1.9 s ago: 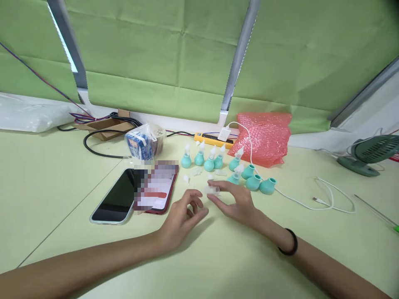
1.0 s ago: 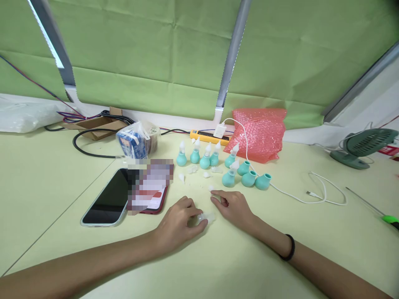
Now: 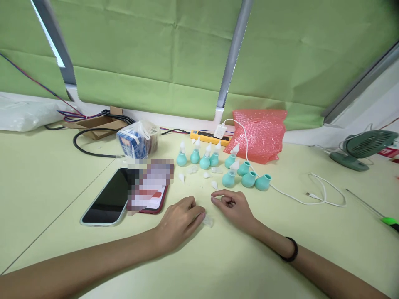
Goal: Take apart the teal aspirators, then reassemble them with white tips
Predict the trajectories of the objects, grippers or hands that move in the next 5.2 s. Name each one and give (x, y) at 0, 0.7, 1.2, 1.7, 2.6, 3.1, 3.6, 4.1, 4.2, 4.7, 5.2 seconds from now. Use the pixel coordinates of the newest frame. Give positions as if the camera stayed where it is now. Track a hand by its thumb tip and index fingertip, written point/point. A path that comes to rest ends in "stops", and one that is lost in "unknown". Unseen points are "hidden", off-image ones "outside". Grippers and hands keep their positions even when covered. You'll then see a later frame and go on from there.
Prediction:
clear plastic aspirator chamber: (208, 220) (201, 215) (200, 214) (200, 213) (199, 214) (200, 214) (201, 215) (207, 209) (208, 211) (205, 213) (202, 205)
left hand: (201, 214)/(204, 215) (201, 217)/(204, 214) (200, 217)/(203, 214) (200, 215)/(201, 214) (200, 216)/(201, 216) (200, 218)/(202, 217) (201, 217)/(203, 216) (202, 216)/(210, 207) (203, 217)/(212, 208) (203, 219)/(211, 208) (202, 212)/(211, 200)
right hand: (213, 200)/(212, 201) (210, 215)/(203, 211) (210, 216)/(204, 211) (212, 213)/(204, 207) (211, 216)/(205, 207) (211, 218)/(204, 210) (210, 219)/(204, 211) (208, 216)/(204, 210) (209, 217)/(205, 212) (210, 217)/(204, 211) (253, 174)/(259, 168)

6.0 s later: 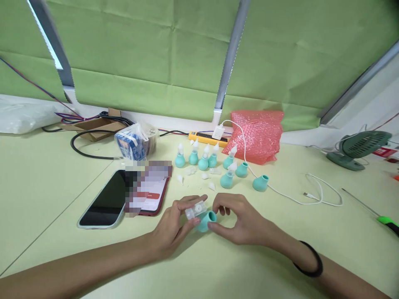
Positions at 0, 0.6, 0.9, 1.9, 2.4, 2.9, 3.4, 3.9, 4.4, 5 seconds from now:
clear plastic aspirator chamber: (196, 210) (204, 212) (208, 213) (199, 222) (201, 219) (201, 216) (201, 211) (200, 212) (200, 213) (202, 219)
teal aspirator bulb: (206, 222) (197, 223) (193, 222) (189, 225) (191, 224) (190, 223) (188, 219) (187, 219) (187, 221) (189, 226)
white aspirator tip: (212, 186) (212, 186) (212, 186) (212, 186) (212, 186) (209, 188) (213, 206) (210, 210) (210, 212) (211, 218)
left hand: (196, 219)/(196, 210) (206, 229)/(206, 209) (204, 225)/(198, 226) (196, 224)/(192, 227) (202, 225)/(201, 215) (203, 225)/(204, 212) (201, 219)/(198, 217) (201, 219)/(196, 221) (201, 218)/(196, 218) (204, 226)/(197, 225)
right hand: (213, 223)/(216, 217) (210, 218)/(207, 211) (214, 217)/(209, 210) (202, 227)/(196, 227) (199, 222)/(197, 222) (215, 195)/(209, 196) (217, 203)/(218, 205) (212, 213)/(208, 209) (211, 217)/(206, 211) (215, 227)/(213, 224)

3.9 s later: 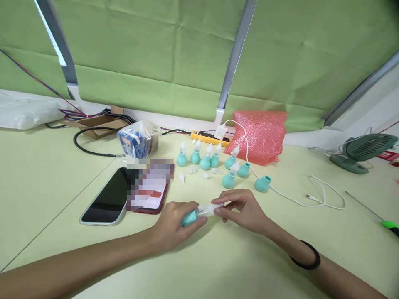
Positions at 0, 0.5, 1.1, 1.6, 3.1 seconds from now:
teal aspirator bulb: (190, 218) (190, 219) (192, 225) (192, 225) (248, 183)
white aspirator tip: (213, 209) (214, 211) (214, 218) (214, 217) hidden
left hand: (204, 218)/(199, 220) (204, 218)/(199, 217) (207, 226)/(200, 224) (207, 226)/(202, 223) (202, 233)/(208, 232)
right hand: (215, 213)/(211, 209) (215, 217)/(209, 210) (218, 227)/(216, 224) (217, 226)/(217, 222) (240, 177)/(234, 174)

